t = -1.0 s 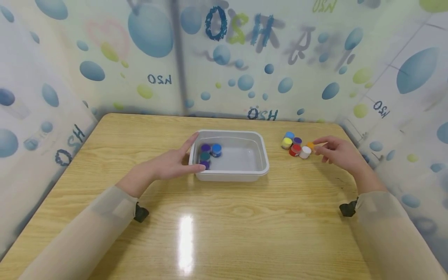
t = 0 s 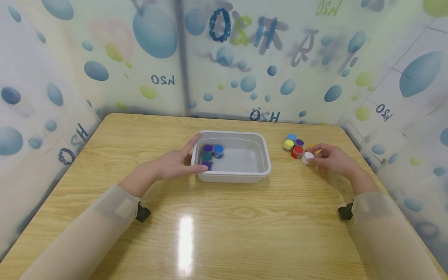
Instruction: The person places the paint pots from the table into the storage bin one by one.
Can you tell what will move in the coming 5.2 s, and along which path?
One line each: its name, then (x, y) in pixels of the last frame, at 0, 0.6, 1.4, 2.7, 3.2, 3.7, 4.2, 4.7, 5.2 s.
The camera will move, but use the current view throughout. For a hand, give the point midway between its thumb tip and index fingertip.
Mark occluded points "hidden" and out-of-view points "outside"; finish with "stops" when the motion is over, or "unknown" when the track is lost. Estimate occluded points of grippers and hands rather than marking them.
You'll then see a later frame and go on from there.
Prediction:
white paint pot: (307, 158) (301, 158) (267, 150) (218, 155) (218, 159) stops
right hand: (304, 157) (299, 157) (264, 151) (214, 155) (213, 158) (213, 158) (213, 158) (214, 149) (240, 146)

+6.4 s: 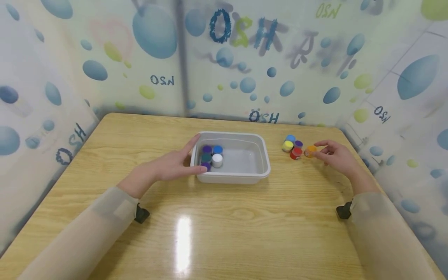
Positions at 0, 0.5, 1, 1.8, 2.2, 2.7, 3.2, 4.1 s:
orange paint pot: (311, 151) (310, 151) (310, 153) (282, 149) (252, 153) (228, 159) (218, 163) (217, 168)
right hand: (309, 149) (308, 150) (308, 151) (279, 150) (251, 154) (226, 160) (213, 164) (213, 167)

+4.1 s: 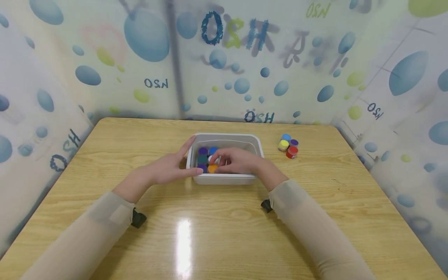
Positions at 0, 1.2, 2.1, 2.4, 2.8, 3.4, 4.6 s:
red paint pot: (292, 152) (292, 152) (292, 152) (292, 152) (292, 152) (292, 154) (278, 155)
right hand: (209, 169) (226, 150) (278, 155) (290, 154) (292, 151) (289, 153) (277, 156)

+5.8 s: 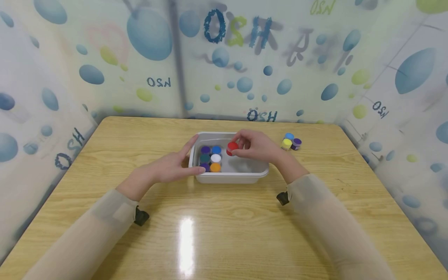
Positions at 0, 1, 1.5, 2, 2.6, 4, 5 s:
right hand: (230, 149) (223, 149) (223, 151) (223, 152) (222, 147) (284, 151) (295, 143)

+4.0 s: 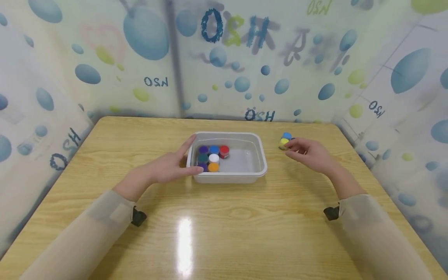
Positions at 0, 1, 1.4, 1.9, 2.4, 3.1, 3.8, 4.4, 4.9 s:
purple paint pot: hidden (294, 144) (294, 144) (296, 145) (281, 150) (249, 154) (227, 153) (226, 158) (225, 160)
right hand: (282, 151) (293, 142) (292, 144) (293, 145) (279, 151) (248, 155) (224, 154) (223, 159) (224, 160)

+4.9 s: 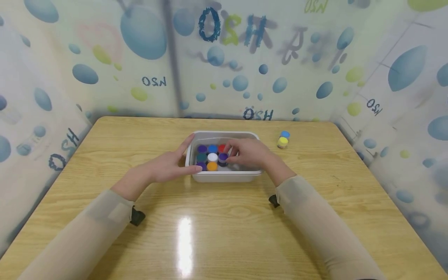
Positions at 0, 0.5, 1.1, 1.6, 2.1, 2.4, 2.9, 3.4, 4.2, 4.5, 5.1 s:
yellow paint pot: (283, 142) (283, 142) (283, 142) (283, 142) (283, 142) (283, 142) (282, 142) (281, 147) (247, 146) (233, 153) (224, 160)
right hand: (222, 159) (222, 159) (227, 143) (258, 141) (282, 145) (284, 143) (279, 143) (279, 147) (247, 147) (232, 154) (221, 162)

